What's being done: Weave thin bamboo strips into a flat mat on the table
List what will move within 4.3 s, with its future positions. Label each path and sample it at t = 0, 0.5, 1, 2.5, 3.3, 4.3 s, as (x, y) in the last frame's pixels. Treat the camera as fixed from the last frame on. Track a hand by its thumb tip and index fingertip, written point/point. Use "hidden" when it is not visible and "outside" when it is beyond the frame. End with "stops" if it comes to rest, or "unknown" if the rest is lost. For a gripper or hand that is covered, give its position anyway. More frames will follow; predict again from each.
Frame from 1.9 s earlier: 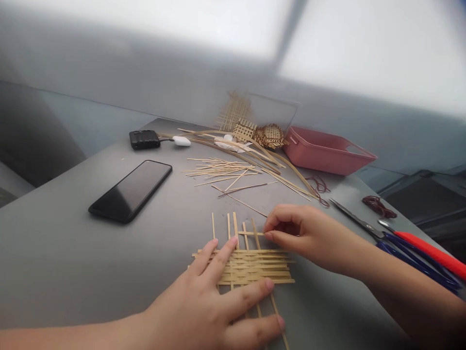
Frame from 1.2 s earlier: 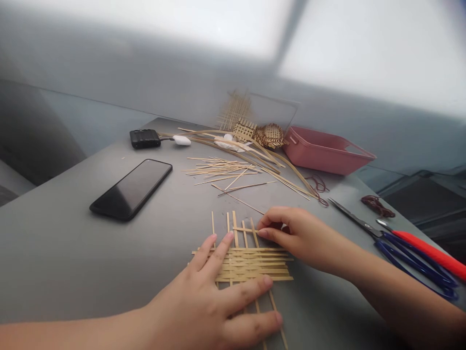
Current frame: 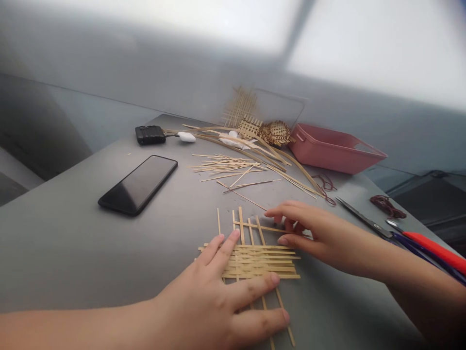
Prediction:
thin bamboo strip: (269, 228) (257, 225) (259, 224) (262, 214) (254, 225) (253, 230)
left hand: outside/(286, 319) outside/(284, 319) (240, 316)/(259, 283) (232, 238)/(230, 213) (228, 241)/(225, 209) (228, 245)/(228, 227)
right hand: (280, 235)/(265, 222) (275, 223)/(268, 230) (280, 220)/(272, 229) (287, 213)/(278, 221) (269, 226)/(267, 229) (273, 250)/(275, 241)

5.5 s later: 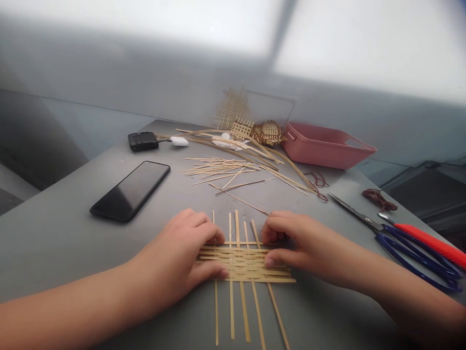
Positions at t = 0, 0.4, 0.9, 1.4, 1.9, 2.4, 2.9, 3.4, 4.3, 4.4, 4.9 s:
left hand: (223, 272)/(219, 252) (223, 270)/(222, 254) (221, 267)/(225, 249) (197, 237)/(194, 254) (190, 237)/(192, 251) (191, 239)/(193, 253) (217, 263)/(220, 260) (220, 274)/(216, 261) (211, 294)/(218, 251) (213, 294)/(218, 254) (218, 289)/(217, 252)
right hand: (265, 259)/(272, 250) (268, 259)/(272, 253) (266, 259)/(259, 257) (268, 259)/(270, 259) (268, 257)/(272, 258) (269, 256)/(274, 259) (266, 257)/(251, 251) (267, 258)/(253, 256) stops

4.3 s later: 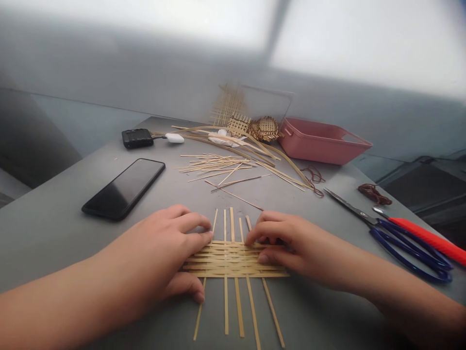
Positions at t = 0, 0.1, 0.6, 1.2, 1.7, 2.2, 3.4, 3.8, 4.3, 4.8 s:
thin bamboo strip: hidden hidden hidden hidden hidden hidden hidden (214, 151) (247, 140) (303, 189)
left hand: (204, 289)/(212, 247) (206, 289)/(212, 250) (211, 284)/(211, 248) (210, 285)/(212, 255) (222, 274)/(230, 263) (218, 267)/(225, 272) (219, 268)/(224, 260) (222, 267)/(226, 259) (221, 261)/(227, 256) (225, 268)/(226, 264)
right hand: (259, 253)/(246, 251) (259, 253)/(246, 251) (259, 254)/(247, 251) (259, 253)/(245, 250) (253, 264)/(249, 252) (256, 288)/(251, 257) (208, 159)/(207, 155) (212, 157)/(212, 158) (243, 149)/(241, 145) (293, 178)/(287, 178)

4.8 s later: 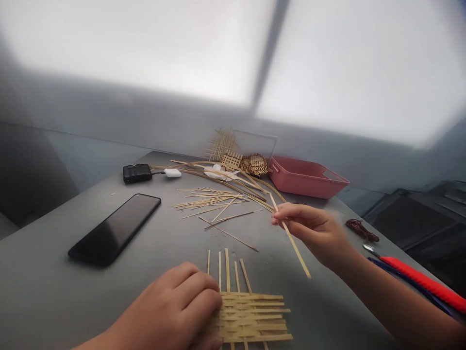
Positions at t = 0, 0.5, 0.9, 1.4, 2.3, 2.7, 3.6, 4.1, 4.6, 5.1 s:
woven bamboo mat: (234, 317) (234, 315) (232, 314) (227, 315) (221, 312) (221, 333) (226, 343) (233, 347) stops
thin bamboo strip: (288, 233) (277, 221) (270, 264) (263, 281) (260, 273) (258, 283) (254, 285) (256, 293) (252, 293) (237, 293)
left hand: (217, 327)/(218, 322) (219, 336)/(234, 334) outside/(249, 348) outside (216, 284)/(200, 243) (228, 297)/(214, 284) (234, 306)/(217, 287) (233, 319)/(214, 285) (234, 314)/(213, 294) (236, 316)/(215, 294)
right hand: (279, 222)/(274, 221) (280, 231)/(268, 225) (271, 266)/(272, 275) (262, 282)/(268, 293) (254, 274)/(260, 285) (253, 282)/(257, 292) (247, 287)/(256, 296) (250, 299)/(262, 298) (266, 308)/(274, 302) (250, 304)/(256, 297)

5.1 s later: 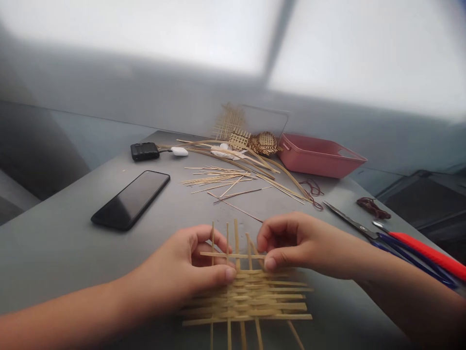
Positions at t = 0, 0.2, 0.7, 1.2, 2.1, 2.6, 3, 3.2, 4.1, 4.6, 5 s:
woven bamboo mat: (241, 297) (242, 290) (239, 275) (239, 275) (238, 275) (242, 274) stops
thin bamboo strip: (246, 256) (249, 251) (243, 244) (237, 247) (238, 256) hidden hidden hidden hidden hidden hidden
left hand: (246, 272)/(226, 255) (230, 261)/(212, 218) (225, 285)/(229, 240) (225, 285)/(231, 254) (223, 284)/(229, 269) (225, 283)/(236, 272) (226, 280)/(239, 273) (225, 280)/(238, 276) (242, 294)/(265, 292) (226, 297)/(272, 300) (234, 287)/(274, 289)
right hand: (259, 264)/(264, 259) (264, 254)/(269, 257) (269, 244)/(263, 250) (251, 277)/(245, 257) (252, 268)/(253, 266) (274, 310)/(243, 253) (266, 313)/(246, 245) (263, 310)/(246, 245) (260, 308)/(247, 234) (265, 313)/(246, 230) (268, 284)/(255, 253)

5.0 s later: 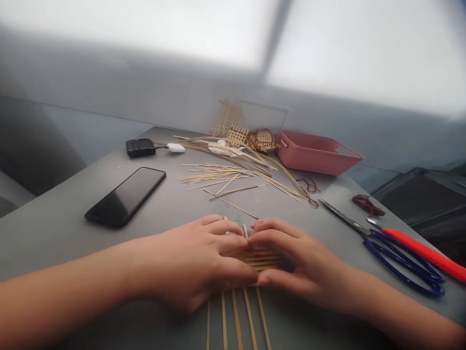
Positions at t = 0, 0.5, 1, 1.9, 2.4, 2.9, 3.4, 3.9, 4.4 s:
left hand: (226, 282)/(265, 284) (216, 276)/(230, 257) (233, 300)/(247, 294) (248, 302)/(258, 291) (248, 321)/(264, 296) (244, 321)/(268, 302) (246, 319)/(266, 300) (241, 326)/(269, 302) (239, 325)/(267, 301)
right hand: (259, 278)/(248, 248) (251, 265)/(242, 255) (246, 251)/(250, 257) (253, 292)/(243, 246) (255, 312)/(240, 251) (251, 245)/(257, 252) (256, 241)/(262, 254) stops

